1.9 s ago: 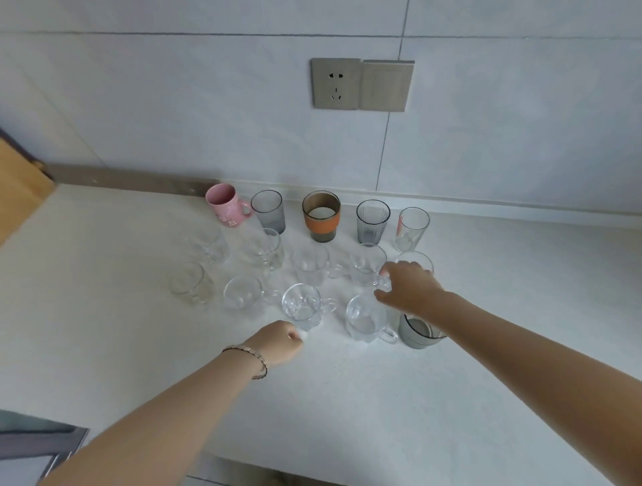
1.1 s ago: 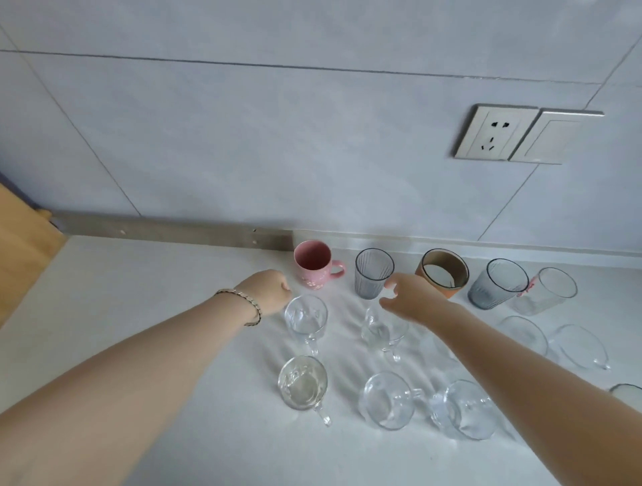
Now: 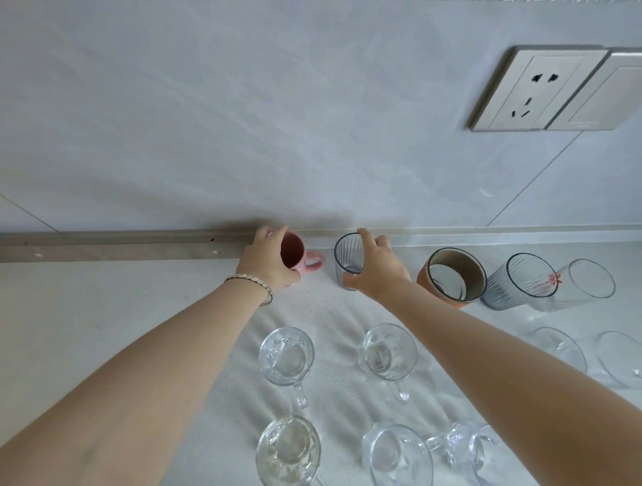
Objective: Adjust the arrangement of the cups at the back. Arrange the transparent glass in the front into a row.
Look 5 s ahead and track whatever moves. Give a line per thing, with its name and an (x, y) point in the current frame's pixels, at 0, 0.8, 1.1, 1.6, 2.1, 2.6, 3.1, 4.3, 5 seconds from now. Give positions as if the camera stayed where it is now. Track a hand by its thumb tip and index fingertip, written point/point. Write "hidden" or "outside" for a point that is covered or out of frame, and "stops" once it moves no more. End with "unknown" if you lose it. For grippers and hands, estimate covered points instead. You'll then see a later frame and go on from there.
brown glass with orange band: (452, 278) (464, 275) (437, 258) (430, 249) (421, 250) stops
gray ribbed glass: (519, 282) (507, 283) (486, 268) (471, 253) (478, 255) stops
clear glass with red print: (574, 285) (574, 285) (574, 285) (574, 285) (574, 285) (541, 265) (528, 254) (537, 256) (537, 256)
clear glass mug: (287, 357) (287, 357) (287, 357) (287, 357) (287, 357) (287, 357) (287, 357) (292, 338) (283, 306)
clear glass mug: (388, 353) (388, 353) (388, 353) (388, 353) (388, 353) (388, 353) (388, 353) (357, 327) (352, 319)
left hand: (294, 276)/(285, 225) (476, 303)/(461, 242) (453, 279)/(436, 233) (450, 268)/(425, 223) (457, 267)/(454, 264) (448, 300)/(447, 305) (417, 298)/(413, 296) (292, 366)/(297, 306) (303, 322)/(271, 279)
right hand: (344, 275)/(359, 226) (511, 299)/(519, 245) (489, 283)/(495, 233) (468, 263)/(486, 221) (538, 275)/(546, 227) (537, 271)/(553, 237) (525, 261)/(543, 232) (365, 360)/(358, 291) (345, 345)/(363, 289)

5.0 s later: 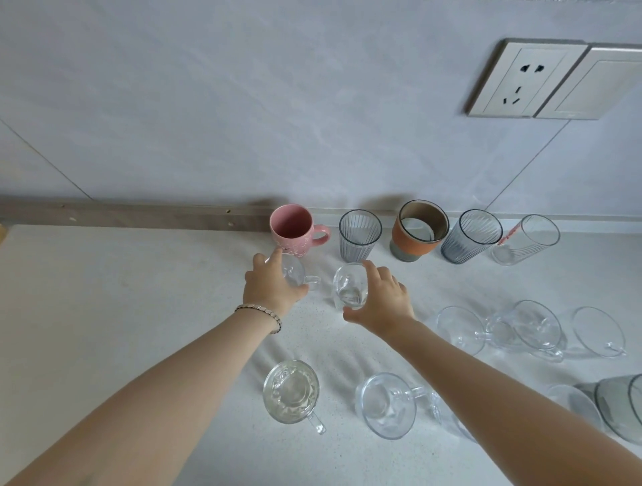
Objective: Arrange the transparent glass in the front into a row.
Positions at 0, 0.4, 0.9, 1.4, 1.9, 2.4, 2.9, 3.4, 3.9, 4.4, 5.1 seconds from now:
clear glass mug: (290, 273) (289, 271) (283, 279) (283, 279) (283, 279) (283, 279) (283, 279) (293, 273) (293, 281) (285, 289) (285, 289)
clear glass mug: (458, 330) (458, 330) (458, 330) (463, 328) (436, 290) (429, 287) (422, 288) stops
clear glass mug: (526, 328) (526, 328) (514, 317) (503, 307) (492, 287) (487, 294) stops
clear glass mug: (593, 333) (593, 333) (593, 333) (593, 333) (593, 333) (593, 333) (593, 333) (593, 333) (593, 333) (593, 333) (562, 295)
left hand: (308, 286)/(280, 248) (314, 290)/(278, 252) (434, 343)/(437, 302) (456, 352)/(459, 295) (431, 311)/(426, 263) (425, 307)/(423, 257) (429, 304)/(421, 248) (306, 291)/(287, 251) (305, 300)/(287, 258) (460, 335)/(454, 324) (446, 327)/(450, 331)
right hand: (344, 308)/(363, 260) (345, 309)/(367, 260) (496, 327)/(490, 281) (498, 330)/(505, 278) (474, 291)/(503, 261) (484, 315)/(493, 259) (455, 307)/(475, 249) (345, 307)/(364, 254) (348, 306)/(365, 256) (536, 341)/(534, 314) (572, 323)/(547, 266)

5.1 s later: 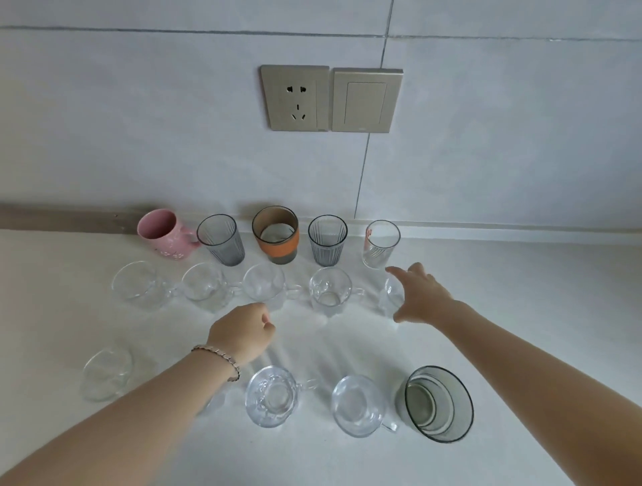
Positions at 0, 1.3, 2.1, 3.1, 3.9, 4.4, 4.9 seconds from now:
yellowish glass mug: (109, 373) (114, 375) (115, 338) stops
clear glass mug: (213, 402) (196, 385) (181, 347) (187, 344) stops
patterned clear glass mug: (273, 396) (273, 396) (273, 396) (273, 396) (277, 361) (268, 350) (270, 346)
clear glass mug: (358, 405) (358, 405) (358, 405) (358, 405) (336, 363) (326, 353) (323, 353)
left hand: (264, 319)/(268, 323) (103, 403)/(133, 334) (109, 363)/(117, 314) (192, 405)/(215, 354) (265, 383)/(284, 339) (260, 368)/(282, 318) (263, 367)/(283, 314)
right hand: (394, 319)/(387, 266) (176, 420)/(187, 348) (150, 365)/(193, 313) (280, 399)/(296, 359) (339, 392)/(334, 328) (314, 373)/(331, 315) (309, 375)/(331, 315)

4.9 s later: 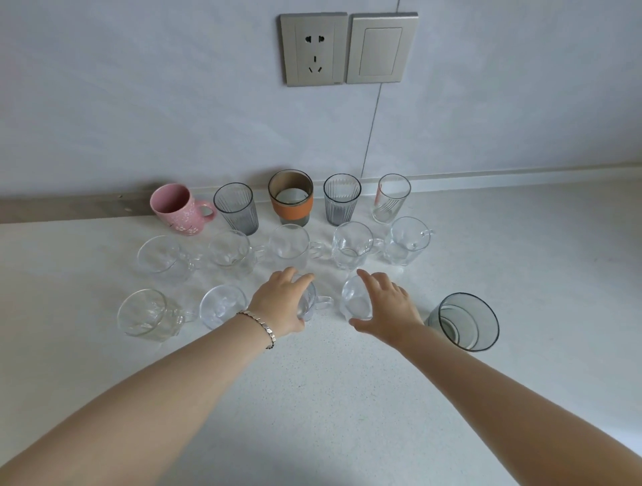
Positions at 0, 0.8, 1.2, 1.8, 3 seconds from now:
wide smoky gray glass: (464, 322) (464, 322) (447, 313) (421, 295) (428, 304)
left hand: (303, 317)/(313, 269) (299, 351)/(300, 344) (292, 363)/(295, 363) (254, 380)/(259, 385) (211, 371)/(213, 380)
right hand: (347, 319)/(359, 264) (399, 326)/(399, 266) (437, 327)/(449, 274) (403, 303)/(416, 247) (308, 329)/(318, 307)

